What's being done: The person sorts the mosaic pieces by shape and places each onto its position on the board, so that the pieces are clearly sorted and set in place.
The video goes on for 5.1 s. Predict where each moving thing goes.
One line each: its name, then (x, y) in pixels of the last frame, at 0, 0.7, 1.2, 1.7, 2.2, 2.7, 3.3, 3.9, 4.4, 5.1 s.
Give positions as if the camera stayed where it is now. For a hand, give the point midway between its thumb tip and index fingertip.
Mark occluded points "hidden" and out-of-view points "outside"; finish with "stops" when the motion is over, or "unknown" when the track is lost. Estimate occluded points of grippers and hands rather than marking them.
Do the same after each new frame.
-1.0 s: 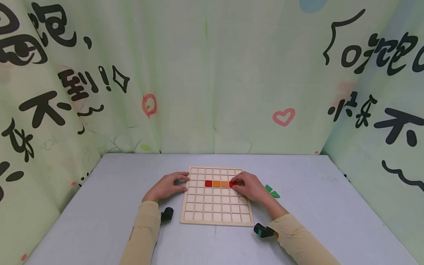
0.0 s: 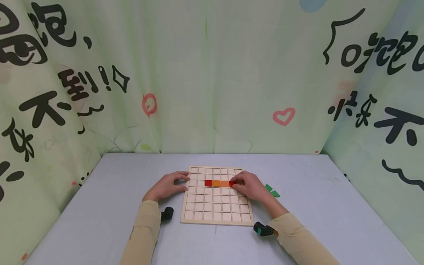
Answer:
right hand: (237, 182) (237, 182) (238, 182) (238, 182) (239, 182) (250, 179) (273, 186) (281, 191) stops

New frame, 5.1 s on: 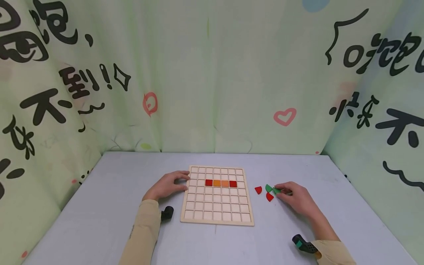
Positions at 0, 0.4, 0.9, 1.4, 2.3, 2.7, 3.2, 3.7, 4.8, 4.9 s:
green quarter-circle tile: (277, 191) (266, 184) (247, 180) (229, 182) (209, 190) stops
right hand: (280, 190) (269, 183) (250, 180) (232, 182) (213, 190) (213, 190) (213, 189) (214, 189) (219, 185) (220, 184)

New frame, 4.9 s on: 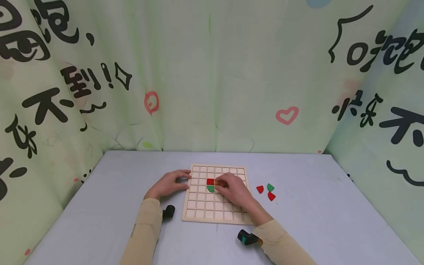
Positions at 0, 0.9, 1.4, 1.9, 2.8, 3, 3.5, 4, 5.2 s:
green quarter-circle tile: (270, 188) (270, 188) (270, 188) (270, 187) (272, 185) (271, 185) (270, 184) (256, 181) (221, 189)
right hand: (221, 183) (268, 176) (275, 182) (274, 184) (274, 185) (274, 185) (272, 182) (259, 180) (224, 187)

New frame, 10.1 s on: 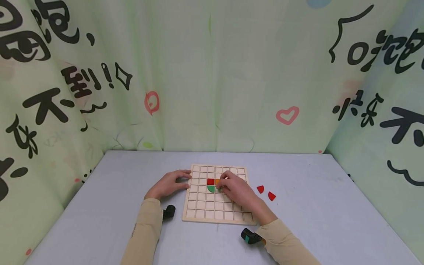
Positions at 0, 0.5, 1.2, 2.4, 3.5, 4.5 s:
right hand: (225, 188) (222, 188) (222, 183) (225, 188) (224, 188) (241, 181)

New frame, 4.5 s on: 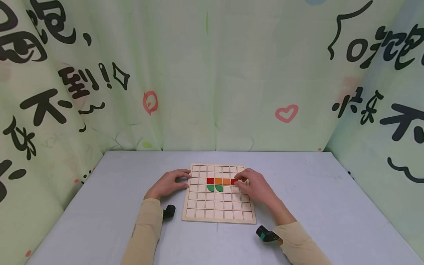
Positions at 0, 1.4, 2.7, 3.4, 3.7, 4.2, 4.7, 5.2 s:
red quarter-circle tile: hidden (271, 194) (267, 189) (255, 183) (244, 183) (233, 188) (228, 189) (227, 188)
right hand: (241, 180) (273, 194) (272, 187) (260, 183) (249, 183) (237, 187) (233, 189) (232, 188)

